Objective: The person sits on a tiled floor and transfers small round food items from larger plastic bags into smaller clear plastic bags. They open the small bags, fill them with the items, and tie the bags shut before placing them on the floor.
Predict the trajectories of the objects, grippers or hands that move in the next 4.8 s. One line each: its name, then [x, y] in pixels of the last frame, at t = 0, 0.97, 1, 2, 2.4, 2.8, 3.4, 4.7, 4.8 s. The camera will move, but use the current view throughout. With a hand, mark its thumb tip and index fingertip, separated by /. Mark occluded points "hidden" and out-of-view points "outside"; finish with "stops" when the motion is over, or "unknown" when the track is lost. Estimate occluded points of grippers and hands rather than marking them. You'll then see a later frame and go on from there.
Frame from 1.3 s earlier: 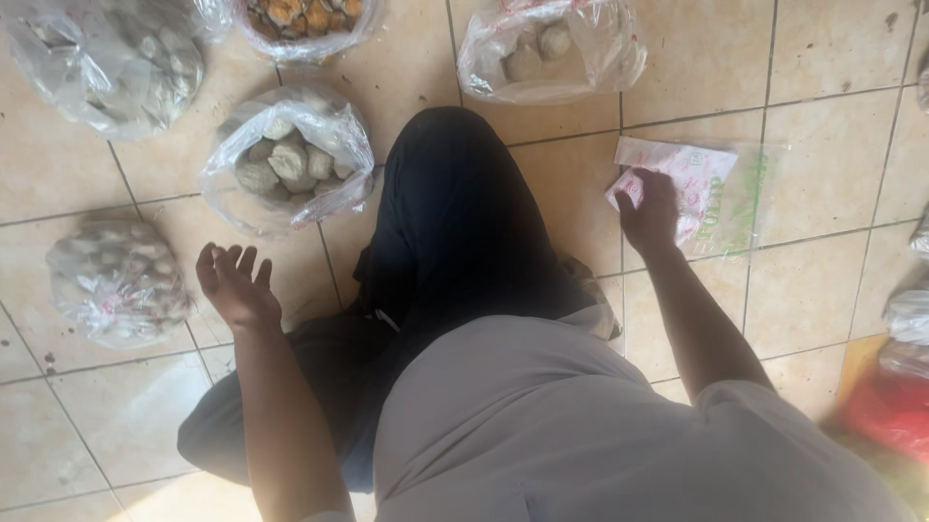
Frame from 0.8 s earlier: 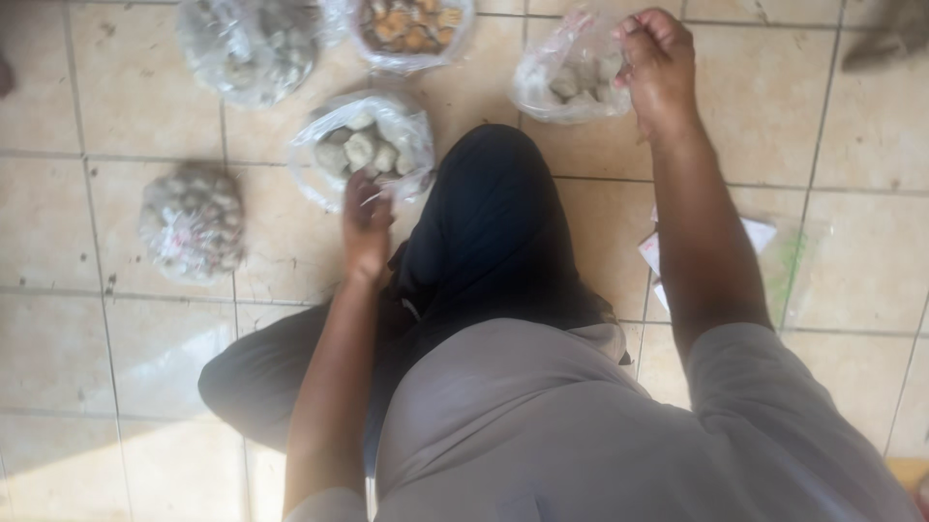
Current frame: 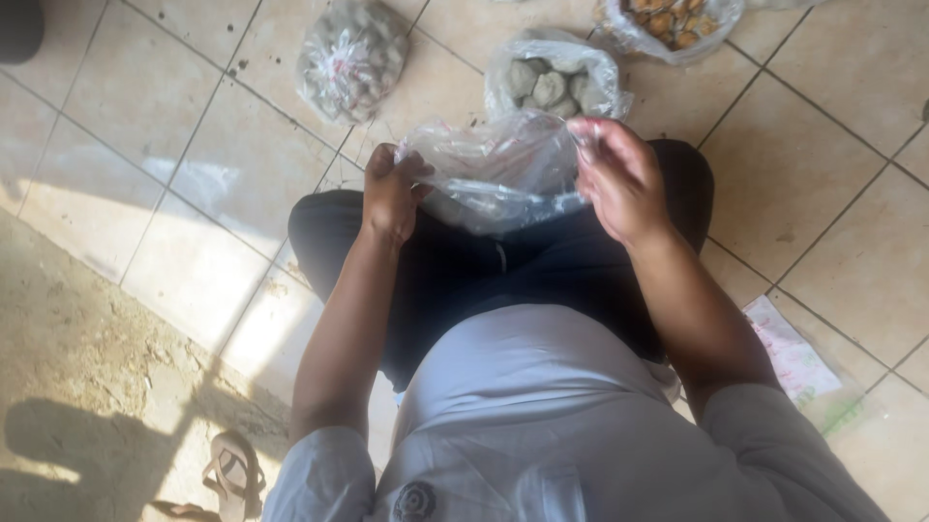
grey meatball: hidden hidden hidden hidden [537, 81] [530, 82] [562, 108] hidden hidden
left hand: [416, 151]/[413, 147] [430, 227]/[413, 172] [431, 227]/[415, 173] [453, 210]/[453, 173] [449, 201]/[448, 156] [447, 200]/[444, 155] [439, 211]/[432, 172] [430, 219]/[419, 169] [430, 218]/[419, 168]
right hand: [581, 143]/[568, 120] [571, 150]/[569, 140] [582, 127]/[584, 120] [535, 88]/[511, 74] [526, 102]/[531, 71] [532, 104]/[532, 68] [573, 75]/[552, 72] [529, 106]/[537, 66] [540, 108]/[543, 70]

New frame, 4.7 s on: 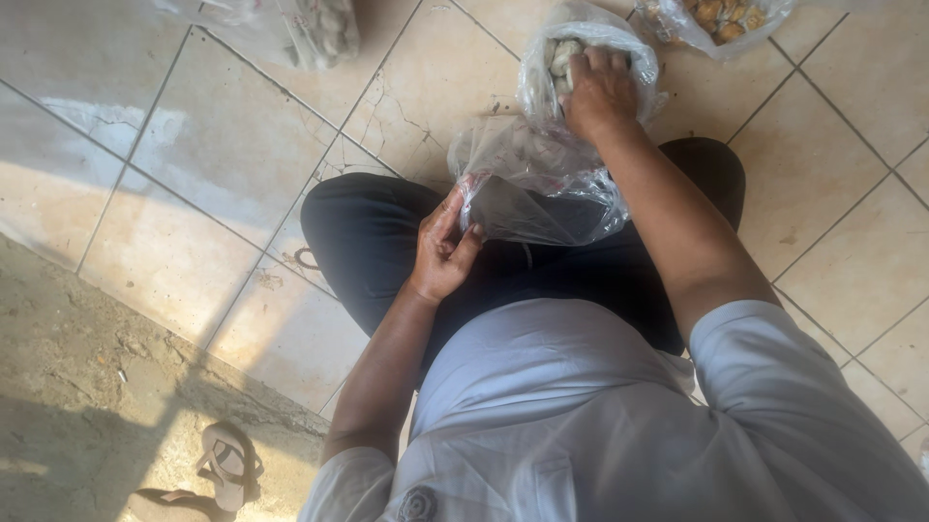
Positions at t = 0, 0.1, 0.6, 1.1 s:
grey meatball: [592, 64] [588, 63] [622, 115] [569, 168]
left hand: [475, 229]/[471, 180] [475, 228]/[469, 178] [477, 227]/[468, 171] [464, 229]/[440, 171]
right hand: [562, 99]/[574, 56] [571, 100]/[576, 59] [621, 120]/[605, 96] [543, 181]/[554, 138]

